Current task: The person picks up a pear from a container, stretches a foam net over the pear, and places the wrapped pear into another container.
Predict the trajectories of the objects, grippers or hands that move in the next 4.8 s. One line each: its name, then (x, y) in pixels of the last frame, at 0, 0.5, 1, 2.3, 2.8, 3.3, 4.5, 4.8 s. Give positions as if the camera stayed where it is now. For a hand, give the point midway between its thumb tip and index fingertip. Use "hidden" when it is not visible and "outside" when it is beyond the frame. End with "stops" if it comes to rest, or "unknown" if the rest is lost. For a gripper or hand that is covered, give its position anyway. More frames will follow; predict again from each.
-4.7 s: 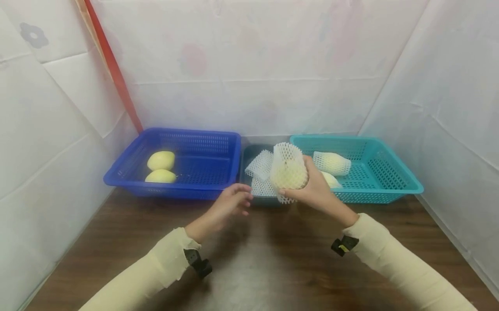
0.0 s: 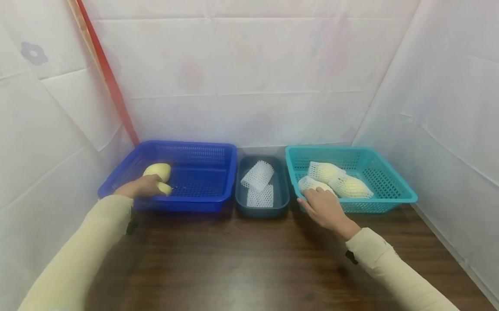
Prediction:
yellow pear: (160, 187) (162, 185) (164, 183) (234, 184) (254, 198) (258, 211) (258, 235) (258, 235)
right hand: (294, 199) (294, 199) (294, 198) (265, 194) (249, 197) (251, 212) (255, 233) (253, 200)

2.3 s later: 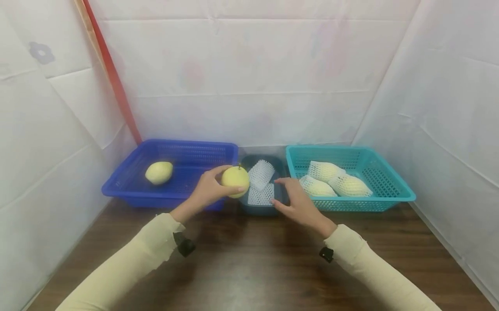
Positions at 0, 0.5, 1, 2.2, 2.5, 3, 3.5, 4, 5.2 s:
yellow pear: (235, 181) (256, 195) (260, 208) (259, 232) stops
white foam net sleeve: (260, 174) (260, 174) (260, 174) (260, 174) (260, 174) (257, 173) (259, 172) (260, 165) (269, 190)
left hand: (231, 178) (252, 193) (254, 208) (254, 234) stops
right hand: (266, 192) (251, 195) (252, 210) (256, 231) (254, 198) (249, 178) (254, 178) (262, 163) (276, 176)

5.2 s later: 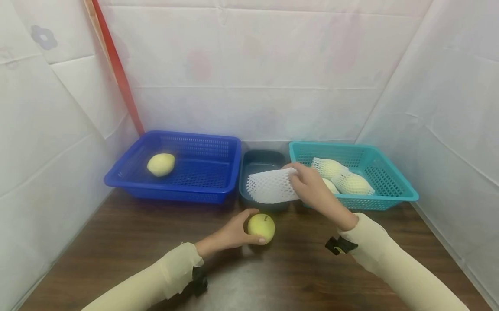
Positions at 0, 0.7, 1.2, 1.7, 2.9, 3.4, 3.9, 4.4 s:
white foam net sleeve: (273, 186) (266, 193) (255, 195) (260, 204) (264, 219) (263, 224) (262, 226) (261, 220)
left hand: (254, 226) (239, 192) (242, 184) (252, 193) (245, 213) (243, 217) (241, 224) unknown
right hand: (280, 172) (280, 182) (270, 177) unknown

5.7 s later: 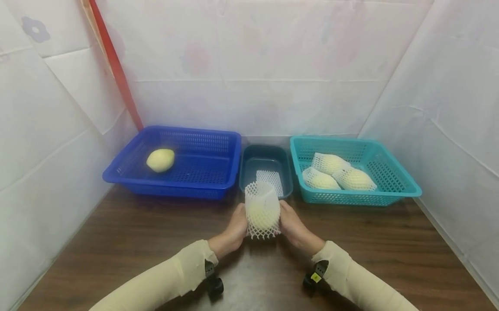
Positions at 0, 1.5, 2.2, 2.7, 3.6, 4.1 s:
yellow pear: (263, 213) (259, 203) (256, 199) (259, 205) (265, 204) (288, 183)
white foam net sleeve: (263, 210) (259, 202) (256, 199) (259, 205) (265, 204) (288, 182)
left hand: (248, 207) (245, 198) (246, 191) (248, 194) (256, 197) (248, 197)
right hand: (266, 205) (266, 197) (262, 201) (260, 200) (258, 206) (278, 184)

